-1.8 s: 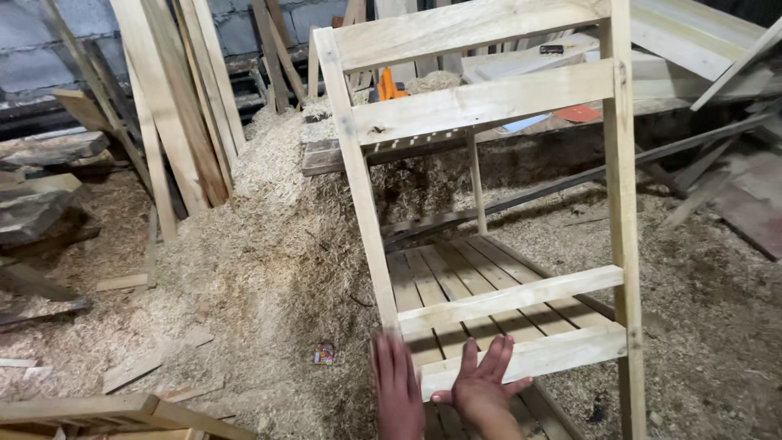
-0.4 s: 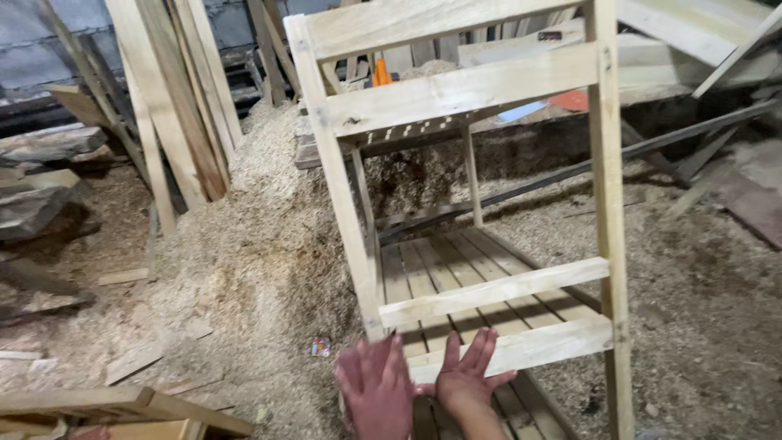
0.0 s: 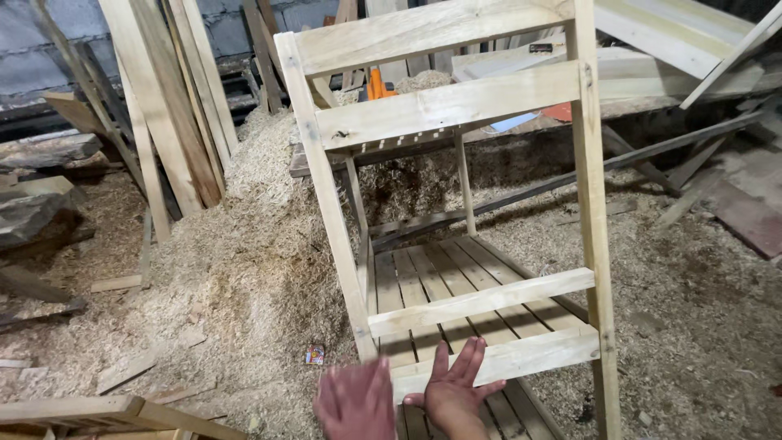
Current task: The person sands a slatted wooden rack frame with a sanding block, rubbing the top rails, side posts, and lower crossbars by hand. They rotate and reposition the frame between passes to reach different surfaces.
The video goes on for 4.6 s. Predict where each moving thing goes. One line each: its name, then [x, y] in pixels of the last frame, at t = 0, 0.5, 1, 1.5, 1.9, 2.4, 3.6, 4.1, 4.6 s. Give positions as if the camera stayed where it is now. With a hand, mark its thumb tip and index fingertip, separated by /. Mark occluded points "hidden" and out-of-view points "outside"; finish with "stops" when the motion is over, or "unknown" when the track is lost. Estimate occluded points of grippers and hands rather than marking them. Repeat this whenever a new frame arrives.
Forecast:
reddish sandpaper piece: [354, 381] [345, 372] [366, 359] [356, 386] [357, 356] [353, 373] [359, 385] [360, 381] [323, 220]
slatted wooden rack frame: [455, 254] [457, 251] [459, 248] [461, 249] [466, 245] [467, 245] [465, 238] [459, 236] [454, 240]
left hand: [391, 382]/[386, 345] [383, 401]/[387, 354] [398, 384]/[388, 355] [388, 392]/[386, 359] [386, 386]/[386, 352] [384, 396]/[381, 354] [398, 379]/[381, 348] [397, 374]/[380, 343] [354, 227]/[341, 189]

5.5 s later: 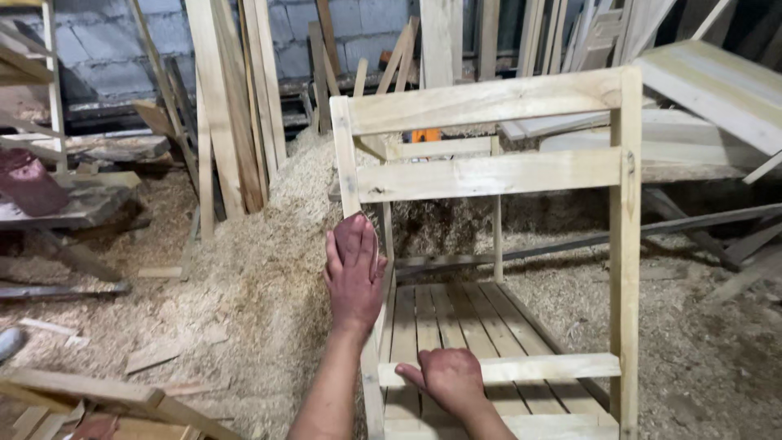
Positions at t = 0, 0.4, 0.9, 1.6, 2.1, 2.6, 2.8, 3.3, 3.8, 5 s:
reddish sandpaper piece: [352, 232] [351, 260] [351, 256] [358, 334] [451, 365] [427, 373] [437, 372] [437, 374] [483, 378] [413, 383]
slatted wooden rack frame: [477, 296] [473, 295] [475, 293] [468, 293] [464, 292] [457, 291] [460, 292] [457, 294] [452, 294] [442, 292]
left hand: [391, 247]/[373, 210] [387, 276]/[367, 237] [385, 278]/[366, 239] [381, 349]/[386, 308] [479, 369]/[469, 338] [446, 373]/[449, 354] [456, 368]/[451, 365] [479, 374]/[476, 360] [518, 379]/[515, 355] [460, 379]/[452, 379]
right hand: [398, 371]/[430, 373] [396, 372]/[428, 372] [397, 373]/[426, 368] [566, 358]/[599, 337] [551, 363]/[625, 344] [552, 377]/[619, 342] [553, 383]/[613, 348] [563, 373]/[625, 346] [538, 384]/[601, 350] [532, 376]/[593, 347]

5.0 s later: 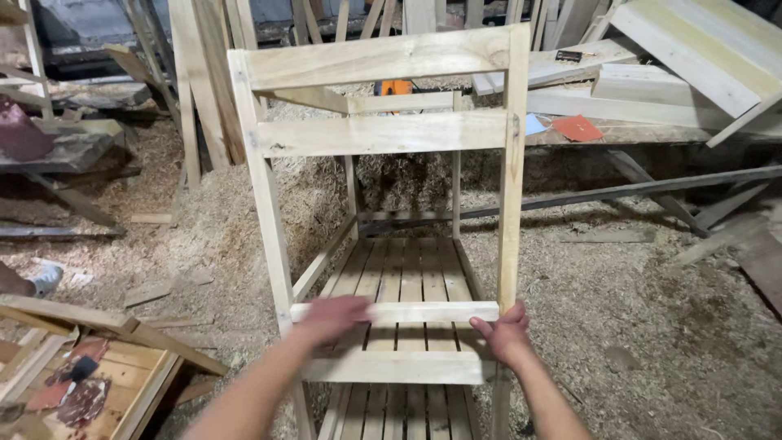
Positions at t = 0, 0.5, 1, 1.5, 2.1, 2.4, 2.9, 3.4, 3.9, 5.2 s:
reddish sandpaper piece: [349, 313] [357, 316] [439, 333] [449, 345] [436, 350] [408, 345] [344, 334] [346, 335] [393, 330] [356, 315]
slatted wooden rack frame: [393, 240] [394, 238] [386, 241] [383, 245] [378, 246] [384, 245] [391, 239] [404, 237] [403, 237] [398, 241]
left hand: [390, 311]/[386, 311] [406, 313]/[400, 307] [493, 310]/[493, 304] [500, 314]/[488, 321] [480, 310]/[467, 332] [469, 310]/[446, 330] [410, 300]/[392, 314] [413, 304]/[403, 315] [435, 303]/[425, 304] [389, 315]/[390, 305]
right hand: [465, 313]/[523, 290] [463, 317]/[519, 292] [467, 324]/[513, 294] [465, 332]/[521, 304] [467, 331]/[518, 308] [471, 326]/[521, 302] [472, 314]/[529, 291] [479, 311]/[531, 287] [483, 312]/[534, 290] [485, 325]/[528, 303]

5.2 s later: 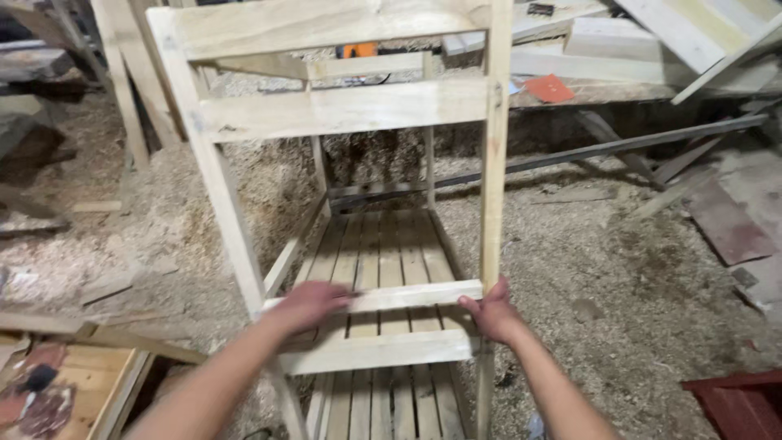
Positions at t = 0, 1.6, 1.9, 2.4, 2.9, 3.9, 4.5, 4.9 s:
reddish sandpaper piece: [332, 299] [417, 291] [351, 295] [344, 301] [312, 293] [334, 290] [320, 283] [426, 276]
left hand: [366, 297]/[367, 286] [435, 292]/[440, 288] [387, 293]/[388, 280] [388, 291]/[389, 285] [347, 292]/[349, 285] [367, 294]/[376, 282] [338, 286]/[344, 269] [438, 292]/[448, 278]
right hand: [459, 297]/[500, 272] [458, 311]/[499, 264] [466, 315]/[503, 268] [472, 307]/[498, 269] [475, 310]/[504, 272] [474, 306]/[499, 269] [472, 305]/[496, 269] [466, 301]/[492, 269]

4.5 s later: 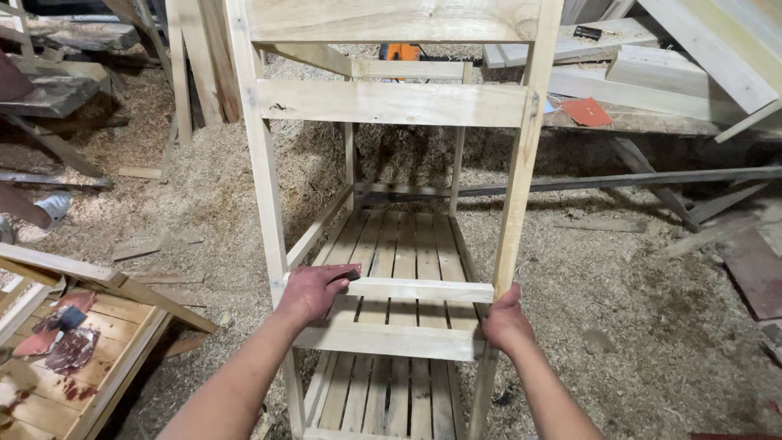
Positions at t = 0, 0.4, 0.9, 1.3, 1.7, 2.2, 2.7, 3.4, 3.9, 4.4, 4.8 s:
reddish sandpaper piece: [336, 273] [443, 280] [463, 285] [366, 280] [335, 270] [344, 268] [349, 279] [335, 270] [402, 268] [397, 273] [433, 276]
left hand: [354, 277]/[361, 262] [454, 298]/[466, 285] [471, 290]/[481, 279] [403, 274]/[407, 275] [356, 271]/[345, 280] [377, 266]/[356, 280] [362, 280]/[371, 271] [337, 288]/[341, 250] [412, 274]/[424, 265] [404, 282]/[421, 260] [448, 297]/[456, 267]
right hand: [486, 317]/[515, 284] [480, 312]/[511, 283] [479, 313]/[511, 286] [478, 312]/[516, 282] [480, 311]/[521, 272] [484, 301]/[516, 276] [486, 316]/[520, 279] stops

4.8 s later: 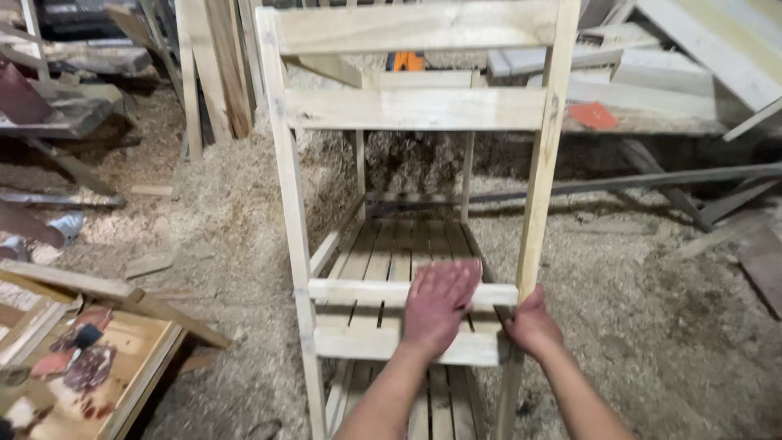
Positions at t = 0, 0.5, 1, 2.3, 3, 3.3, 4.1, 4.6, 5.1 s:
reddish sandpaper piece: [452, 279] [398, 280] [344, 284] [445, 299] [466, 308] [458, 304] [372, 314] [435, 303] [430, 299]
slatted wooden rack frame: [414, 219] [414, 218] [414, 219] [406, 221] stops
left hand: [468, 300]/[474, 269] [403, 285]/[398, 262] [375, 272]/[381, 268] [457, 345]/[474, 284] [473, 314]/[487, 299] [476, 318]/[491, 290] [389, 340]/[412, 303] [445, 325]/[464, 298] [441, 335]/[462, 298]
right hand: [502, 316]/[535, 286] [503, 315]/[534, 288] [503, 319]/[541, 284] [505, 323]/[535, 288] [498, 328]/[527, 291] [494, 329]/[524, 294] [493, 335]/[528, 287] [497, 331]/[524, 295] [491, 323]/[526, 287]

